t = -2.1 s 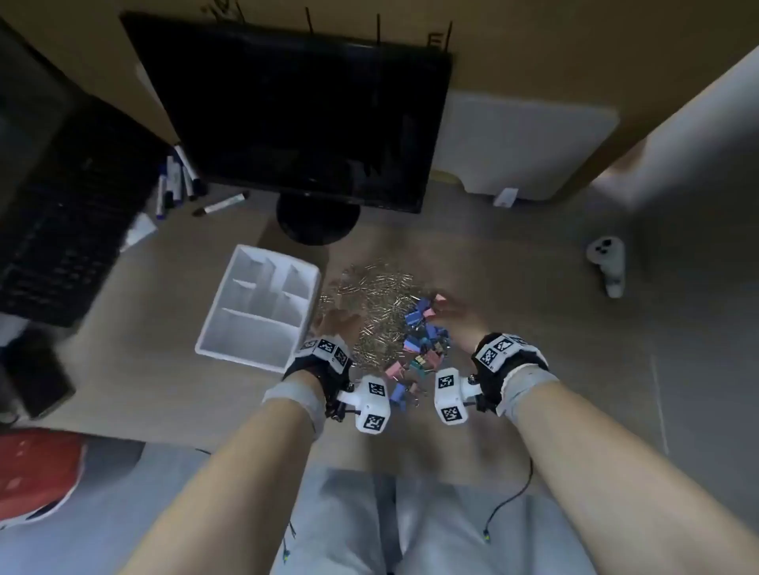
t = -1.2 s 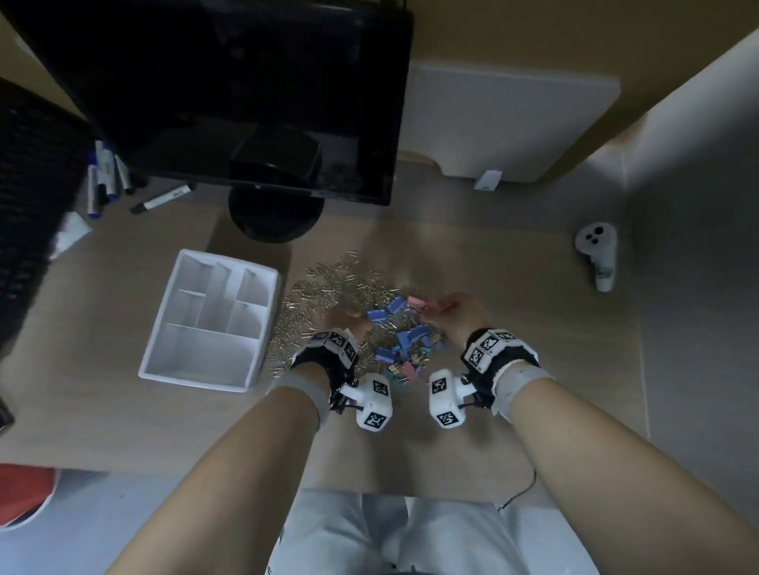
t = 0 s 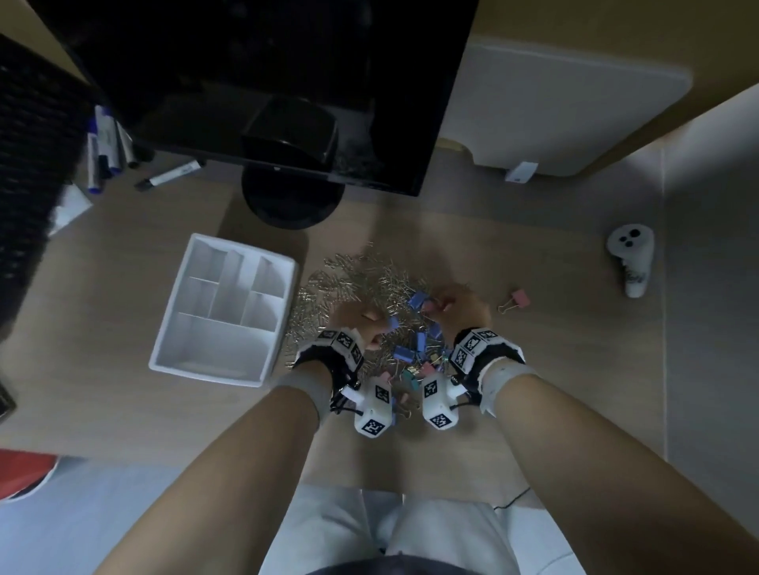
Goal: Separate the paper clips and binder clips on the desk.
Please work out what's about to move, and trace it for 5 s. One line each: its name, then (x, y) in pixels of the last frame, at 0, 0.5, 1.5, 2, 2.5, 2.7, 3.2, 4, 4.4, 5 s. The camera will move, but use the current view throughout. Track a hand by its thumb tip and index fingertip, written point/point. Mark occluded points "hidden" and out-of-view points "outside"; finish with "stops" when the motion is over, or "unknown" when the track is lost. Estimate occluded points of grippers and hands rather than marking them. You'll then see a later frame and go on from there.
bunch of silver paper clips: (350, 296) (350, 307) (352, 336) (360, 337) (384, 337) stops
large blue binder clip: (416, 301) (416, 301) (416, 301) (416, 301) (416, 301) (416, 301) (406, 311) (395, 309) (389, 298) (414, 259)
large pink binder clip: (429, 306) (429, 308) (433, 307) (433, 307) (431, 313) (428, 317) (419, 307) (413, 305) (415, 308) (443, 253)
left hand: (392, 325)/(386, 327) (393, 324)/(391, 315) (334, 309)/(333, 272) (348, 317)/(342, 281) (378, 324)/(377, 273) (381, 326)/(379, 274) (392, 329)/(387, 312) (397, 316)/(400, 301) (400, 306)/(397, 297) (424, 266)/(417, 249)
right hand: (429, 305)/(433, 304) (433, 302)/(437, 290) (354, 298)/(355, 277) (378, 305)/(372, 298) (421, 321)/(421, 308) (424, 317)/(423, 313) (406, 317)/(424, 305) (407, 307)/(417, 309) (419, 323)/(424, 309) (448, 256)/(446, 267)

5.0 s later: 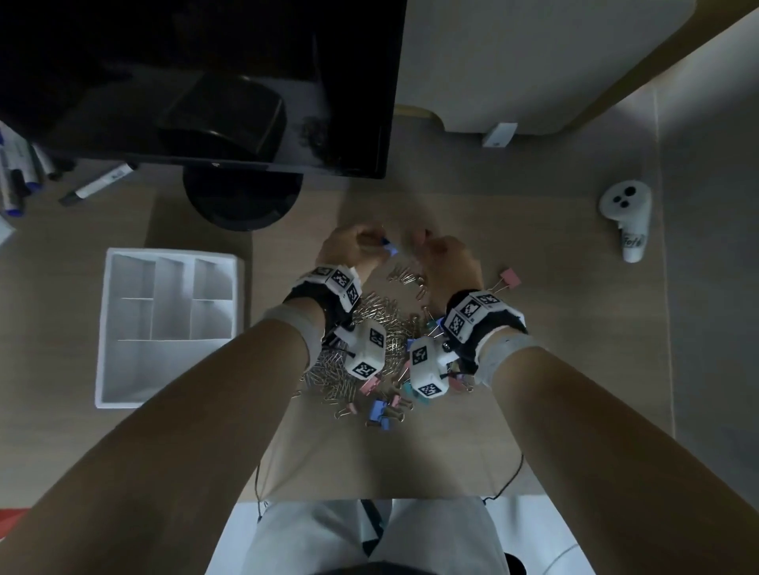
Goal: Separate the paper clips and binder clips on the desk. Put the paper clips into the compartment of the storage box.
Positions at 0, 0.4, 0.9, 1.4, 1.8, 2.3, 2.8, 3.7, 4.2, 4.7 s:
white compartment storage box: (168, 325) (168, 325) (168, 325) (168, 325) (168, 325) (168, 325) (168, 325) (168, 325) (175, 320) (191, 320)
bunch of silver paper clips: (370, 338) (369, 329) (372, 335) (376, 336) (379, 334) (379, 334) (372, 337) (330, 348) (301, 349) (299, 348)
dark pink binder clip: (434, 293) (427, 298) (420, 305) (422, 302) (437, 288) (462, 246) (459, 240) stops
left hand: (399, 257)/(389, 238) (344, 274)/(348, 256) (364, 314)/(371, 280) (390, 309)/(384, 264) (390, 305)/(389, 261) (395, 298)/(397, 268) (371, 315)/(381, 292) (298, 329)/(288, 289) (179, 362)/(106, 334) (186, 372)/(121, 336)
right hand: (425, 242)/(425, 253) (388, 295)/(389, 277) (405, 319)/(425, 293) (420, 306)/(427, 284) (429, 293)/(435, 285) (469, 247)/(480, 245) (401, 302)/(400, 291) (328, 345)/(359, 285) (292, 374)/(315, 310) (321, 343)/(318, 324)

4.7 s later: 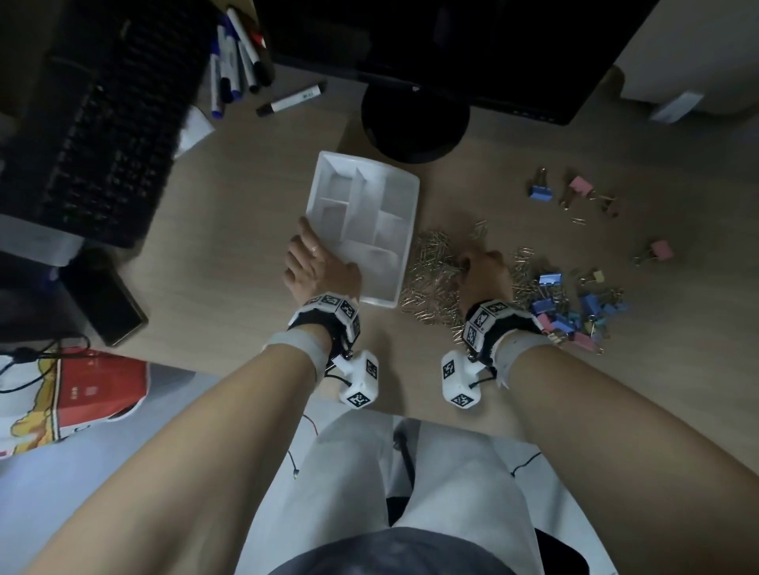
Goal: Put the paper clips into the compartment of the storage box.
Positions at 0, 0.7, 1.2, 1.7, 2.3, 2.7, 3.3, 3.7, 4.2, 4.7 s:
bunch of silver paper clips: (441, 277) (366, 265) (366, 271) stops
left hand: (348, 273)/(303, 228) (315, 269)/(300, 250) (308, 243)/(290, 236) (306, 242)/(291, 237) (306, 242)/(290, 236) (308, 251)/(292, 237) (306, 249)/(292, 238) (306, 251)/(288, 234) (308, 247)/(290, 235) (306, 243)/(288, 235)
right hand: (464, 276)/(461, 260) (379, 245)/(381, 240) (398, 279)/(414, 234) (409, 293)/(414, 263) (407, 263)/(410, 252) (351, 264)/(352, 250) (408, 258)/(409, 238) (420, 284)/(436, 253) (437, 286)/(491, 261) (515, 313)/(535, 281)

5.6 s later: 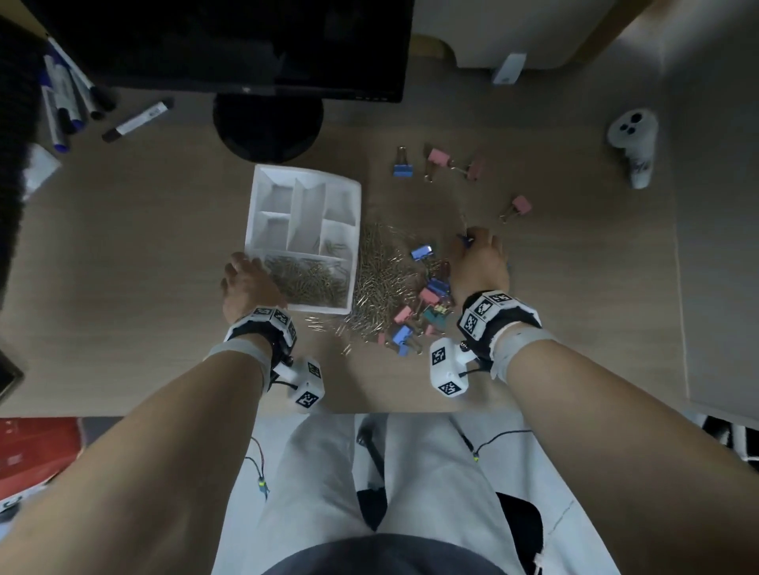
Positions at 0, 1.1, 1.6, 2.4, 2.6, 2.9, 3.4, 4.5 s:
small blue binder clip: (402, 337) (402, 337) (402, 337) (402, 337) (402, 337) (402, 337) (402, 337) (425, 337)
left hand: (256, 262)/(237, 258) (218, 265)/(213, 260) (169, 282)/(163, 285) (211, 278)/(198, 269) (216, 275)/(198, 265) (230, 265)/(214, 256) stops
right hand: (455, 239)/(469, 236) (362, 279)/(366, 293) (313, 312)/(309, 318) (350, 310)/(345, 319) (393, 307)/(406, 299) (394, 314)/(404, 309) (424, 292)/(419, 315) (419, 351)/(426, 325)

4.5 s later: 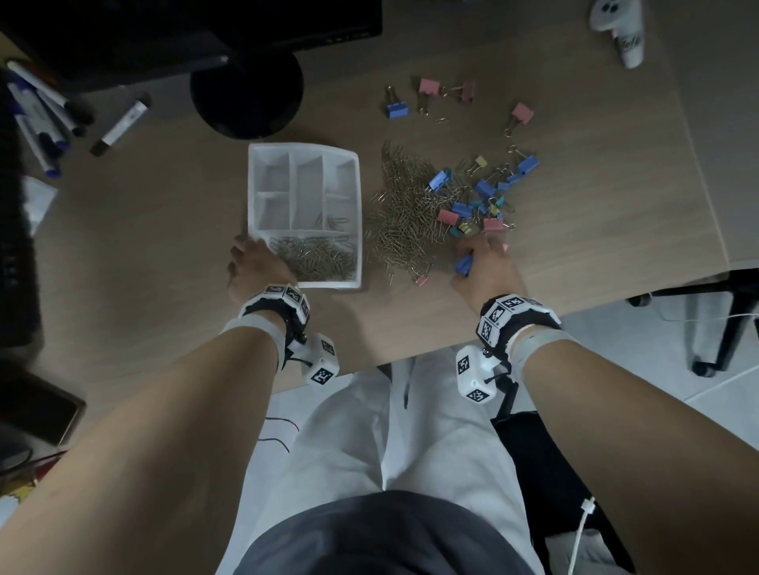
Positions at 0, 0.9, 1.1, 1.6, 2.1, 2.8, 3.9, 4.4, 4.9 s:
small blue binder clip: (464, 264) (473, 249) hidden hidden hidden hidden hidden hidden hidden
left hand: (258, 242)/(240, 243) (258, 242)/(238, 241) (260, 241)/(237, 239) (262, 235)/(254, 247) (265, 233)/(246, 236) (269, 225)/(260, 243) (274, 223)/(261, 239) (274, 222)/(263, 238) (275, 223)/(268, 242)
right hand: (461, 281)/(461, 254) (427, 300)/(433, 281) (400, 272)/(423, 227) (388, 251)/(393, 217) (398, 234)/(395, 223) (340, 214)/(339, 197) (339, 247)/(348, 230) (307, 246)/(316, 233) (338, 230)/(333, 229)

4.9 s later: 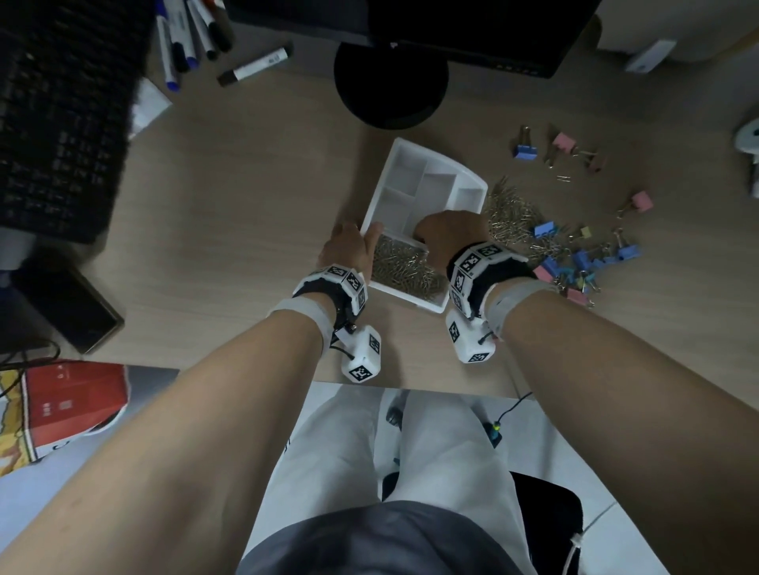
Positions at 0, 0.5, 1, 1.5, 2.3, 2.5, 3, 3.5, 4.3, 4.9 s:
white compartment storage box: (421, 224) (420, 224) (399, 203) (405, 212) (404, 217) (404, 220) (403, 221) (408, 223) (408, 222) (388, 224)
left hand: (378, 219)/(355, 231) (378, 220)/(354, 229) (354, 198)/(333, 218) (360, 206)/(338, 218) (358, 211)/(333, 220) (356, 221)/(344, 241) (363, 250)/(339, 223) (367, 235)/(352, 248) (359, 230)/(348, 247) (338, 236)/(332, 247)
right hand: (433, 248)/(427, 244) (407, 260)/(415, 255) (477, 214)/(514, 177) (445, 272)/(467, 233) (458, 264)/(462, 261) (443, 263)/(449, 258) (442, 245)/(435, 253) (448, 303)/(494, 259) (405, 265)/(407, 255) (423, 298)/(447, 226)

